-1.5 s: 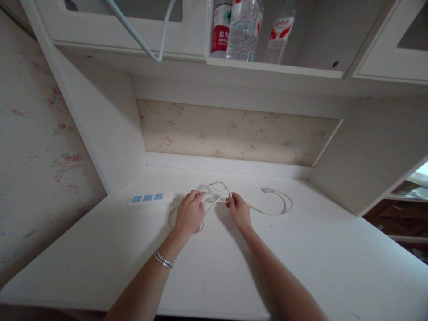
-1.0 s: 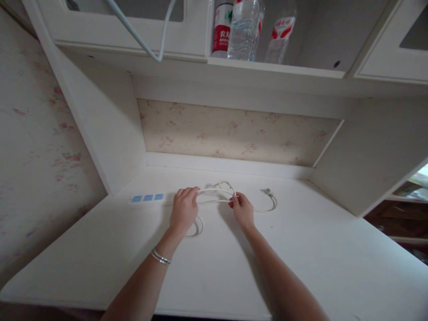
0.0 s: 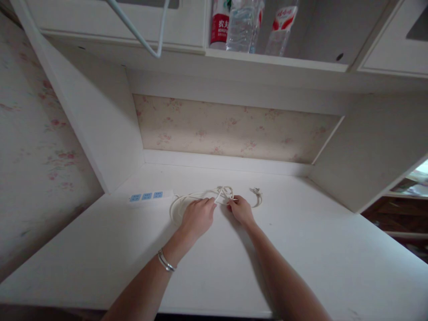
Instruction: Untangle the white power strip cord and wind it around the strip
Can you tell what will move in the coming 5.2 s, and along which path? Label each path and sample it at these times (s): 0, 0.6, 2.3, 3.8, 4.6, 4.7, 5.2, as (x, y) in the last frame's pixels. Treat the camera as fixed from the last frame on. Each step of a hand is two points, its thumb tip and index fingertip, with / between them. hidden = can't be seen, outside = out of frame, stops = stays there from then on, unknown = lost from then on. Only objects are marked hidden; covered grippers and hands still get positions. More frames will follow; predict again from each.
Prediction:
white power strip with cord: (150, 197) (140, 198) (154, 195) (158, 196) stops
left hand: (215, 206)/(215, 204) (170, 190)/(174, 178) (155, 136)/(162, 140) (242, 204)/(243, 215) (236, 216)/(242, 210) (236, 221)/(242, 217) (215, 217)/(218, 212)
right hand: (230, 200)/(229, 199) (235, 202)/(233, 208) (237, 203)/(235, 203) (248, 162)/(248, 156) (241, 189)/(242, 182) (241, 193)/(241, 186) (229, 227)/(223, 220)

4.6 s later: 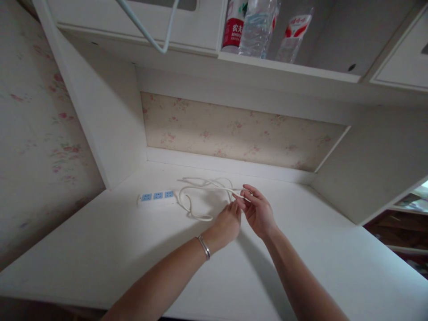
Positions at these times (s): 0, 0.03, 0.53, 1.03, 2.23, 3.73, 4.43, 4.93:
white power strip with cord: (158, 196) (159, 196) (159, 196) (156, 196) (146, 189) stops
left hand: (237, 220)/(243, 214) (237, 225)/(243, 221) (216, 220)/(220, 215) (208, 226)/(206, 226) (219, 234)/(218, 235) (213, 215)/(218, 215) (224, 228)/(219, 225) (217, 226)/(217, 228)
right hand: (245, 194)/(245, 187) (244, 197)/(245, 190) (230, 231)/(224, 224) (234, 201)/(235, 191) (221, 225)/(220, 231) (228, 212)/(223, 210) (228, 210)/(223, 208) (239, 205)/(236, 203)

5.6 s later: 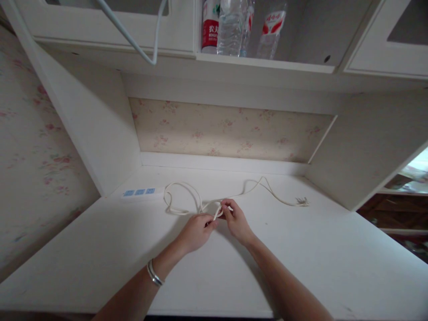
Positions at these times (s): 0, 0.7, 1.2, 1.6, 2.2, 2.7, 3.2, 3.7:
left hand: (217, 220)/(214, 230) (209, 220)/(199, 236) (210, 214)/(206, 226) (186, 196)/(184, 209) (209, 218)/(207, 230) (230, 208)/(228, 211) (197, 190)/(198, 188) (187, 182)/(191, 184)
right hand: (224, 205)/(223, 204) (230, 203)/(228, 202) (223, 208)/(220, 205) (238, 202)/(237, 194) (237, 201)/(233, 196) (229, 206)/(224, 197) (247, 201)/(244, 195) (243, 201)/(241, 197)

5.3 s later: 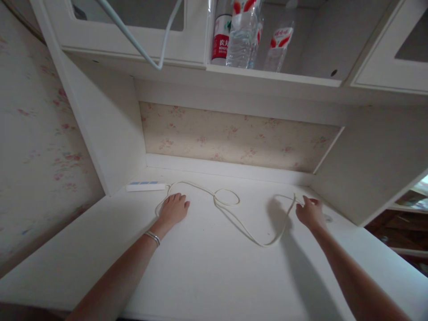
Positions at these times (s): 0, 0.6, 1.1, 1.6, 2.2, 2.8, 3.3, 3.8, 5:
white power strip with cord: (146, 186) (142, 184) (141, 185) (133, 184) (147, 188) (179, 196) (188, 206) (154, 195) (202, 201)
left hand: (188, 202)/(186, 199) (170, 202)/(175, 194) (173, 200)/(176, 196) (154, 183)/(160, 177) (151, 196)/(147, 188) (182, 204)/(178, 191) (190, 214)/(187, 202) (157, 188)/(157, 196) (206, 210)/(202, 195)

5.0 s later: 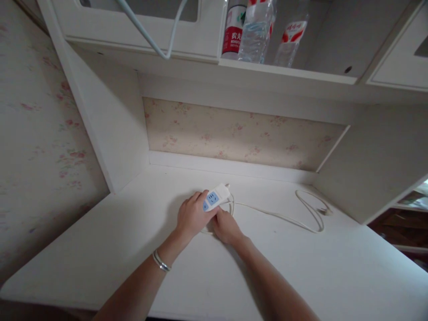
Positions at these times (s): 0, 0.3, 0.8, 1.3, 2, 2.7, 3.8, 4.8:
white power strip with cord: (211, 200) (198, 204) (208, 216) (212, 223) (189, 189) (205, 188) (231, 227) (228, 211)
left hand: (215, 209)/(210, 193) (196, 211)/(201, 196) (214, 223)/(209, 206) (218, 236)/(212, 217) (196, 194)/(189, 182) (215, 193)/(204, 179) (227, 219)/(224, 223) (224, 200)/(218, 203)

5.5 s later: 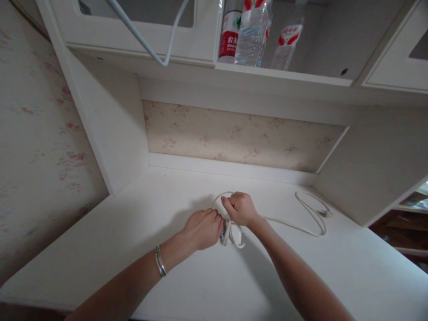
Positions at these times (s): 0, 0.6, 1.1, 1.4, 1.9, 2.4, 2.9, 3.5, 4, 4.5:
white power strip with cord: (225, 232) (230, 243) (215, 202) (212, 194) (225, 236) (220, 215) (222, 223) (213, 199) (232, 233) (227, 210)
left hand: (223, 222)/(219, 225) (218, 254)/(227, 237) (213, 214)/(214, 195) (208, 206)/(208, 191) (214, 244)/(224, 231) (212, 224)/(216, 206) (214, 229)/(218, 221) (203, 208)/(205, 197) (222, 239)/(225, 229) (220, 221)/(218, 206)
right hand: (223, 199)/(230, 213) (226, 194)/(231, 212) (223, 215)/(222, 218) (220, 214)/(224, 219) (223, 191)/(229, 202) unknown

